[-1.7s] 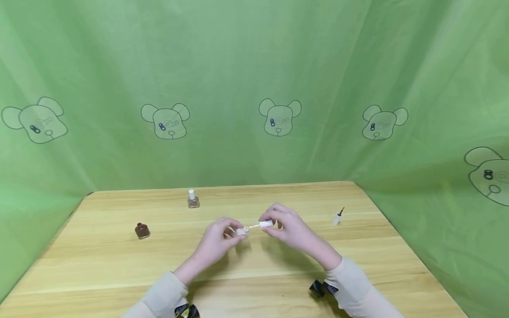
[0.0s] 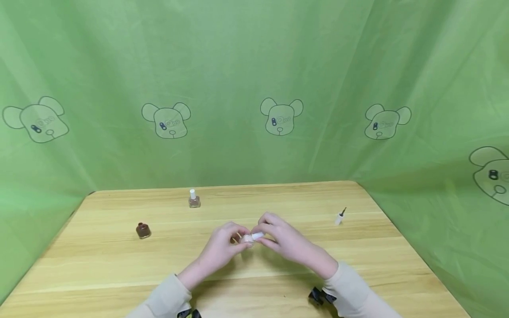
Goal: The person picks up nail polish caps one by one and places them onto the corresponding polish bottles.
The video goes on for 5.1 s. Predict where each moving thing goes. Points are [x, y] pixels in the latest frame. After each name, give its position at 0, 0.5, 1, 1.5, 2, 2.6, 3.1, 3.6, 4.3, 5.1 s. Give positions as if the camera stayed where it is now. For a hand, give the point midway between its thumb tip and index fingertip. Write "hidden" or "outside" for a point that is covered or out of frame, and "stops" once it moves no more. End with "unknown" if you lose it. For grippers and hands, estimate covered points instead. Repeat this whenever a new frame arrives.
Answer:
right hand: [267, 235] [266, 231] [266, 228] [269, 231] [265, 224] [269, 228] [265, 224] [269, 229] [265, 222] [266, 227]

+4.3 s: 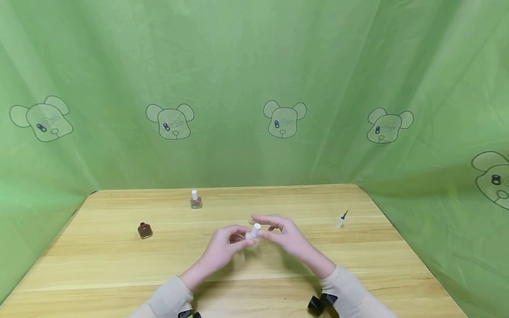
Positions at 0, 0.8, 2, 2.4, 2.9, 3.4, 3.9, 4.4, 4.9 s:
right hand: [267, 223] [267, 229] [266, 228] [268, 230] [271, 233] [267, 227] [267, 229] [271, 234] [269, 224]

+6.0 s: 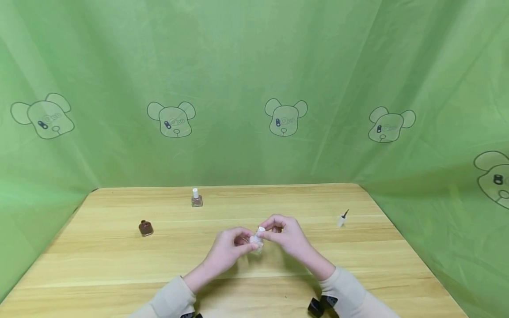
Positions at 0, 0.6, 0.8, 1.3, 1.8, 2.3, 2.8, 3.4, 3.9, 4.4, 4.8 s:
pale clear nail polish bottle: [256, 241] [249, 232] [248, 227] [246, 218] [247, 207] [247, 199] stops
white cap with pale brush: [260, 231] [253, 223] [250, 218] [249, 210] [249, 199] [248, 190] [244, 189] stops
left hand: [269, 240] [263, 230] [261, 226] [259, 217] [261, 205] [259, 197] [255, 195] [254, 198] [255, 198] [255, 197] [249, 196]
right hand: [271, 230] [278, 221] [285, 219] [310, 220] [329, 222] [345, 217] [362, 212] [371, 210] [368, 212] [356, 214] [353, 216]

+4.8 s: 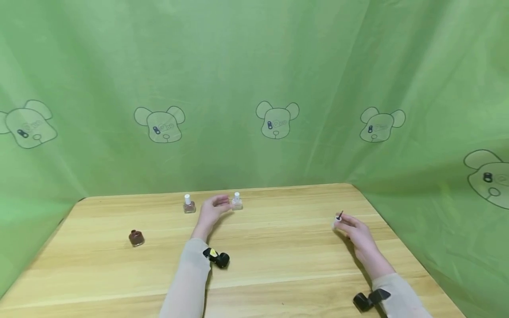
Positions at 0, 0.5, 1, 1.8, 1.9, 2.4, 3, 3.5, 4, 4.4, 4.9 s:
dark red nail polish bottle: [136, 238] [136, 238] [136, 238] [136, 238] [136, 238] [136, 238] [136, 238] [136, 238] [136, 238] [136, 236] [149, 231]
white cap with dark red brush: [336, 223] [336, 223] [336, 224] [333, 224] [332, 224] [331, 226] [324, 228] [318, 231] [312, 234] [306, 233] [298, 231]
left hand: [243, 200] [236, 203] [232, 209] [215, 220] [211, 221] [192, 212] [160, 213] [155, 223] [154, 231] [156, 232] [168, 226]
right hand: [347, 217] [347, 218] [347, 219] [342, 218] [340, 217] [338, 218] [331, 220] [325, 223] [320, 227] [315, 225] [307, 224]

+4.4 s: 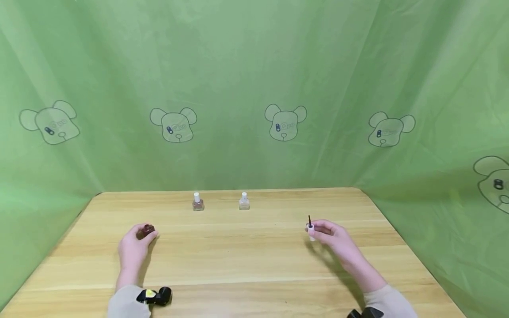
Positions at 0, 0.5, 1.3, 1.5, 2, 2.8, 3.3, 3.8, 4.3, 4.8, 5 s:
dark red nail polish bottle: [148, 231] [160, 226] [191, 222] [198, 221] [213, 225] [233, 228] [237, 232] [240, 235] [243, 236] stops
white cap with dark red brush: [311, 233] [303, 231] [294, 228] [292, 227] [286, 227] [274, 229] [272, 227] stops
left hand: [166, 227] [177, 222] [210, 219] [217, 220] [231, 224] [250, 229] [255, 232] [259, 234] [261, 237] stops
right hand: [320, 227] [312, 226] [303, 224] [301, 223] [295, 222] [283, 226] [278, 225] [279, 227] stops

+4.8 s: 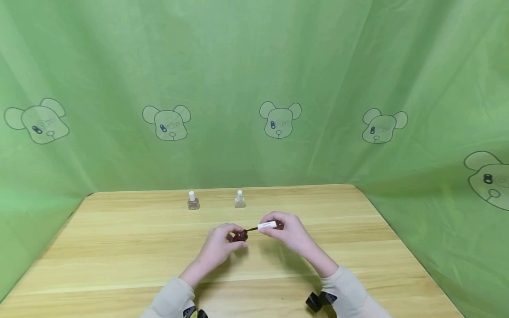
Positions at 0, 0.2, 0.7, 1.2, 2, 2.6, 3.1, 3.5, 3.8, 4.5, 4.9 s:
dark red nail polish bottle: [241, 236] [242, 236] [245, 240] [248, 242] stops
white cap with dark red brush: [266, 226] [266, 226] [264, 229] [259, 234] [257, 234] [254, 230] stops
left hand: [259, 237] [260, 237] [263, 240] [265, 243] stops
right hand: [273, 226] [272, 227] [270, 230] [266, 235] [264, 232] [266, 223] [269, 227] [267, 223] [265, 225] [270, 228] [268, 220]

